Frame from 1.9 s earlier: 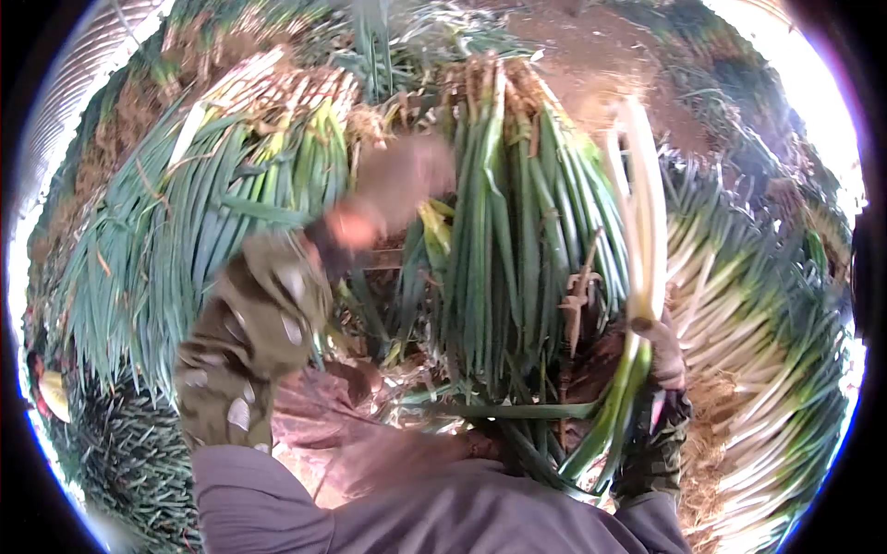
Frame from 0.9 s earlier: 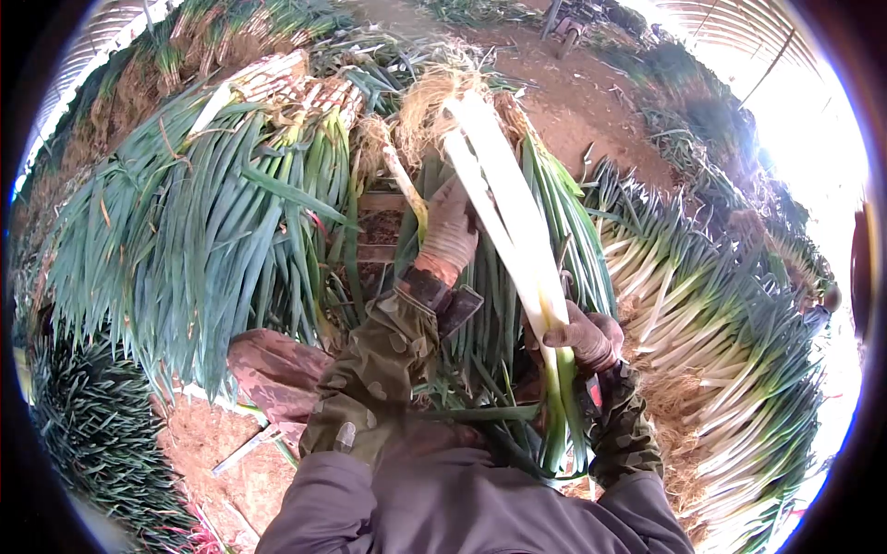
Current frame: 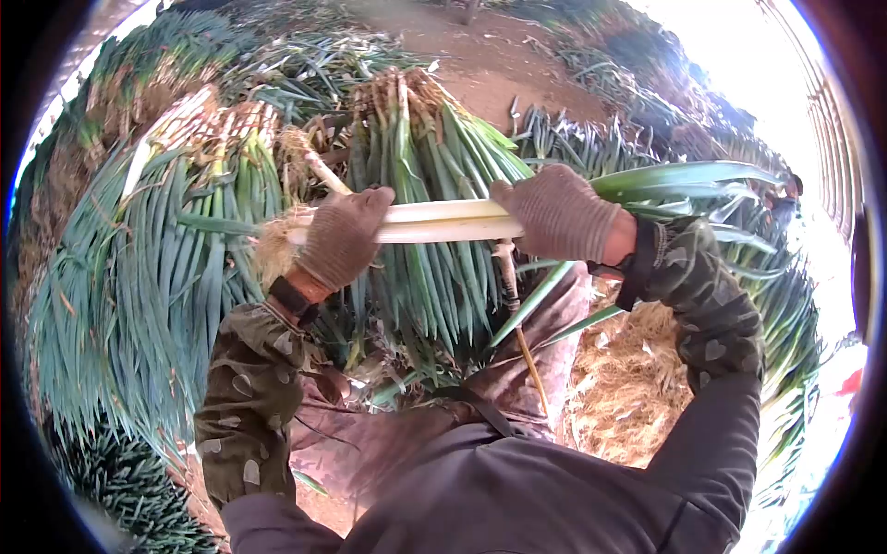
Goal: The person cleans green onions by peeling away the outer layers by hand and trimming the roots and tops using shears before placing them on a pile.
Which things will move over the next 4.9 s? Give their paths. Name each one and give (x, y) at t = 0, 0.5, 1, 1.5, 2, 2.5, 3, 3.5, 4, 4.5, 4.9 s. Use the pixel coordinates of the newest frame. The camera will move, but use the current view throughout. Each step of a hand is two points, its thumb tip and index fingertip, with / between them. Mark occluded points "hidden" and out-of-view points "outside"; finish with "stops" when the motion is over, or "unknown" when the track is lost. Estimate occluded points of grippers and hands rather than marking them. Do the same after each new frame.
bunch of peeled green onions: (478, 219) (282, 83) (291, 115) (393, 248) (434, 238) (761, 218) (772, 454) (778, 449) hidden hidden hidden
green onion with yellowed leaf: (337, 184) (337, 184) (337, 184) (337, 184) (337, 184) (337, 184) (337, 184) (337, 184) (337, 184) (337, 184) (347, 206)
left hand: (386, 224)/(388, 194) (146, 80)/(155, 66) (315, 181)/(316, 178) (430, 310)/(423, 320) (424, 289)/(432, 306) (714, 116)/(707, 116) (515, 144)/(521, 149) (490, 196)/(486, 196) (409, 235)/(401, 230) (365, 237)/(355, 242) (364, 210)/(348, 213)
right hand: (525, 227)/(510, 197) (653, 372)/(659, 352) (527, 370)/(498, 336) (411, 361)/(413, 332) (453, 362)/(458, 303) (741, 348)/(749, 340) (747, 471)/(761, 464) (745, 472)/(756, 475) (667, 293)/(673, 276) (387, 245)/(383, 235) (390, 268)/(388, 248)

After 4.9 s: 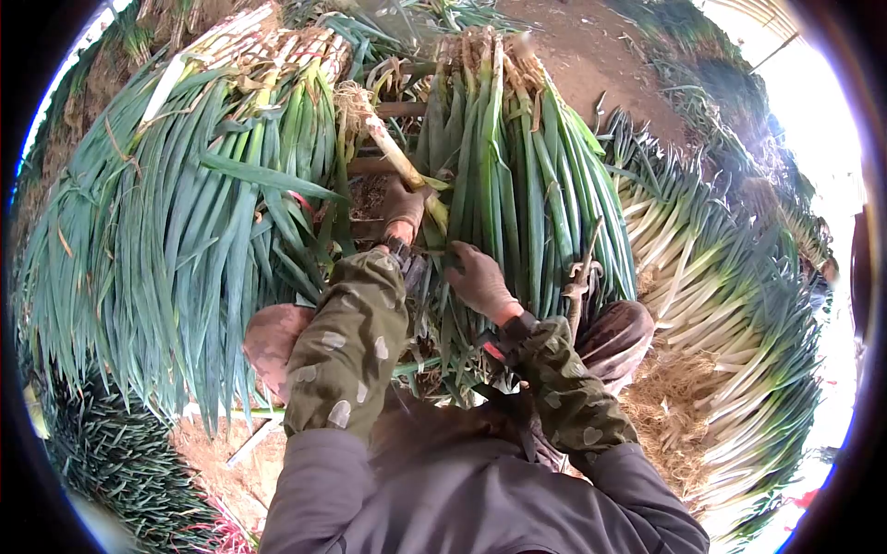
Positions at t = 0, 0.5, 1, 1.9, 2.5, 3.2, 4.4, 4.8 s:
metal trimming tool with hose: (581, 281) (581, 281) (578, 289) (447, 278) (427, 286) (391, 201) (422, 234) (400, 157)
green onion with yellowed leaf: (431, 204) (388, 99) (421, 200) (416, 213) (384, 221) (376, 223) (387, 217) (382, 215)
left hand: (432, 187)/(412, 184) (372, 29)/(360, 23) (422, 166)/(406, 160) (428, 258)/(399, 243) (385, 254)/(375, 233) (378, 255)/(373, 237) stops
right hand: (450, 267)/(454, 242) (579, 300)/(596, 287) (557, 331)/(598, 299) (467, 319)/(468, 275) (448, 328)/(451, 282) (400, 224)/(411, 204) (433, 277)/(436, 246) (404, 194)/(418, 183)

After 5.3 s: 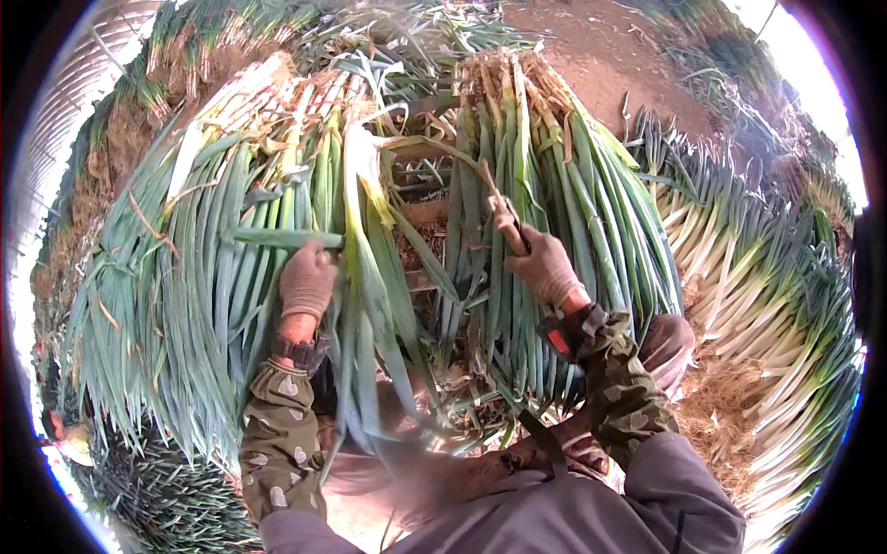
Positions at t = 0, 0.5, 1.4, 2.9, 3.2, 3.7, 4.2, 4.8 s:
metal trimming tool with hose: (504, 219) (525, 237) (458, 322) (397, 184) (403, 187) (458, 290) (469, 275) (480, 303)
green onion with yellowed leaf: (355, 229) (384, 236) stops
green onion: hidden (463, 177) (408, 255) (413, 246) (417, 252) (407, 238) (407, 220) (423, 238)
left hand: (338, 266)/(332, 249) (472, 183)/(455, 187) (412, 316)/(426, 326) (414, 320)/(423, 323) (425, 322)/(421, 322) (420, 289)/(412, 271) (412, 237)/(406, 238) (440, 268)/(421, 260)
right hand: (509, 259)/(517, 242) (528, 285)/(527, 249) (480, 356)/(485, 313) (402, 198)/(415, 194) (410, 208)/(420, 200) (474, 325)/(472, 297) (486, 314)/(483, 288) (503, 350)/(495, 309)

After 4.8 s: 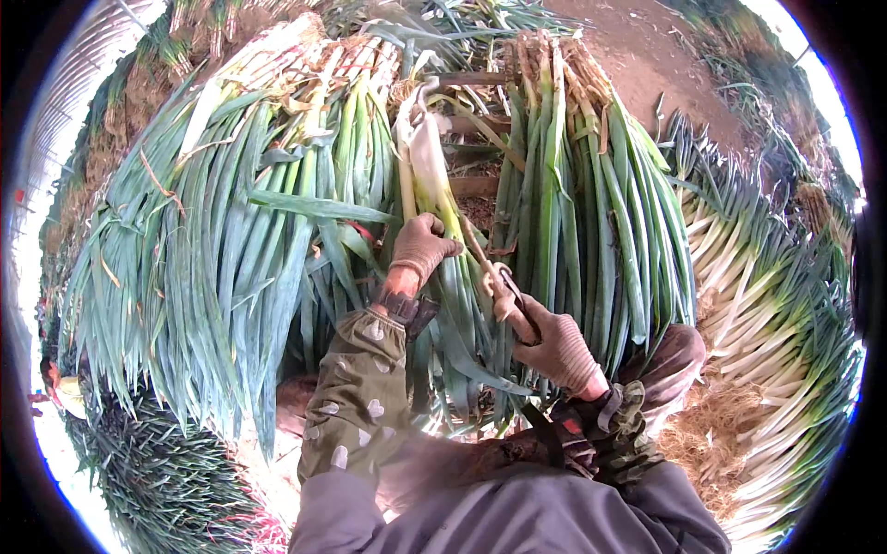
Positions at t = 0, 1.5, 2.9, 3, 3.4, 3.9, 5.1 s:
metal trimming tool with hose: (500, 291) (574, 254) (499, 231) (498, 218) (501, 175) (523, 270) (516, 262)
green onion: (445, 215) (408, 166) stops
green onion: hidden (516, 176) (478, 232) (478, 230) (477, 232) (472, 211) (387, 188)
left hand: (461, 248)/(442, 238) (510, 219)/(504, 209) (467, 306)/(448, 268) (469, 307)/(454, 270) (467, 314)/(465, 285) (477, 230)/(472, 225) (479, 225)/(472, 219)
right hand: (519, 343)/(515, 298) (577, 306)/(584, 262) (503, 266)/(515, 240) (500, 249)/(513, 227) (498, 195)/(515, 191) (526, 312)/(537, 284) (529, 300)/(536, 271)

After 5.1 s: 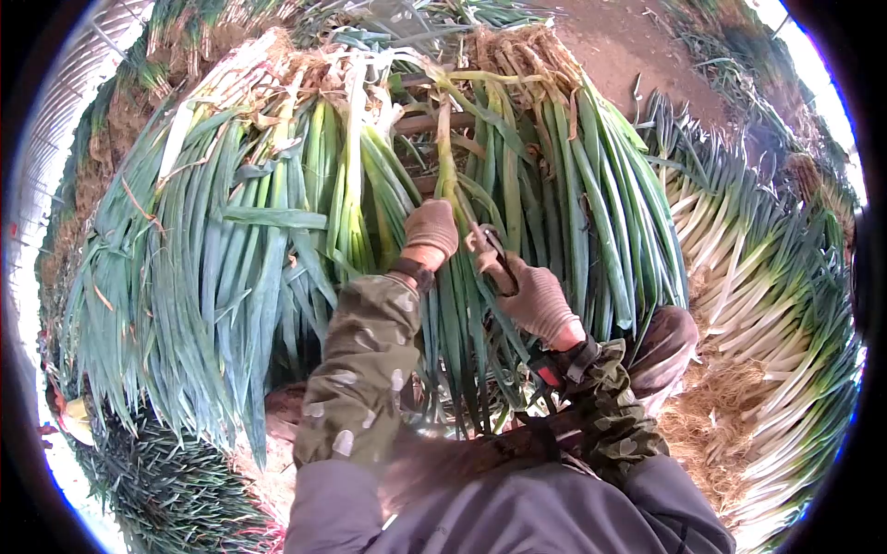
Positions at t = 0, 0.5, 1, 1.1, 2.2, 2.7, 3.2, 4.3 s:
metal trimming tool with hose: (488, 255) (473, 224) (458, 166) (457, 159) (502, 226) (478, 210) (544, 201) (516, 267)
green onion: (448, 194) (447, 185) (445, 181) (445, 178) (472, 202) (457, 190) (426, 195) (401, 213)
left hand: (450, 221)/(444, 216) (451, 208)/(441, 200) (457, 203)/(436, 198) (460, 203)/(436, 198) (459, 199)/(462, 204) (471, 207)/(462, 205) (438, 196)/(421, 193) (505, 304)/(498, 298)
right hand: (504, 291)/(509, 262) (487, 250)/(495, 232) (459, 182)/(476, 179) (456, 166)/(474, 173) (512, 267)/(513, 237) (493, 247)/(496, 223) (542, 254)/(548, 221) (534, 317)/(534, 272)

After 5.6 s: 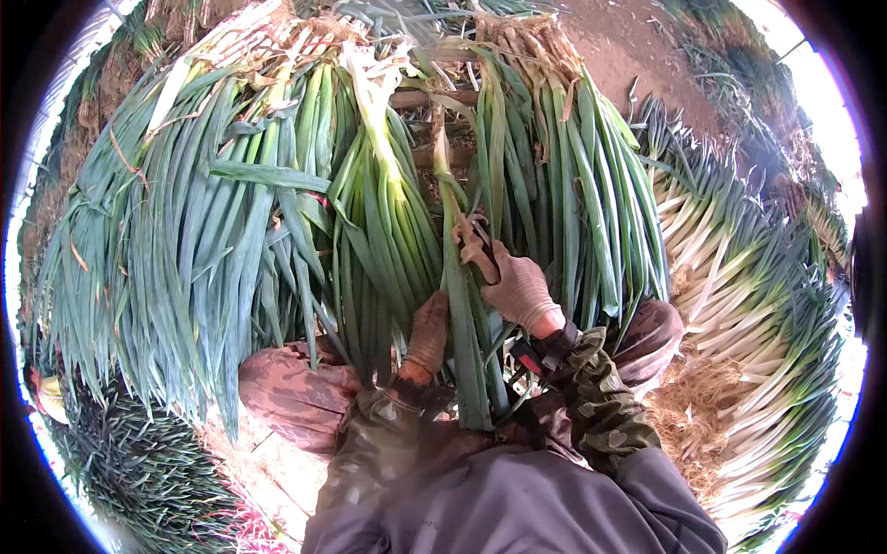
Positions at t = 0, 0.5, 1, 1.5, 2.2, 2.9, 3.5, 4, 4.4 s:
metal trimming tool with hose: (475, 247) (465, 191) (453, 137) (498, 269) (495, 272) (478, 262) (452, 166) (475, 221) (492, 251)
slender green onion: (453, 235) (453, 230) (454, 217) (468, 231) (453, 244) (448, 257) (444, 241) (451, 246) (457, 258)
left hand: (442, 294)/(455, 294) (440, 293)/(454, 292) (444, 296)/(453, 294) (484, 299)/(468, 273) (461, 311)/(450, 291) (433, 299)/(453, 301) (434, 300)/(449, 299) (456, 305)/(456, 297) (474, 319)/(455, 297)
right hand: (490, 281)/(498, 246) (474, 220)/(484, 200) (455, 159)/(468, 151) (515, 309)/(515, 263) (512, 322)/(514, 276) (499, 306)/(499, 260) (454, 176)/(469, 176) (491, 257)/(491, 226) (504, 289)/(505, 251)

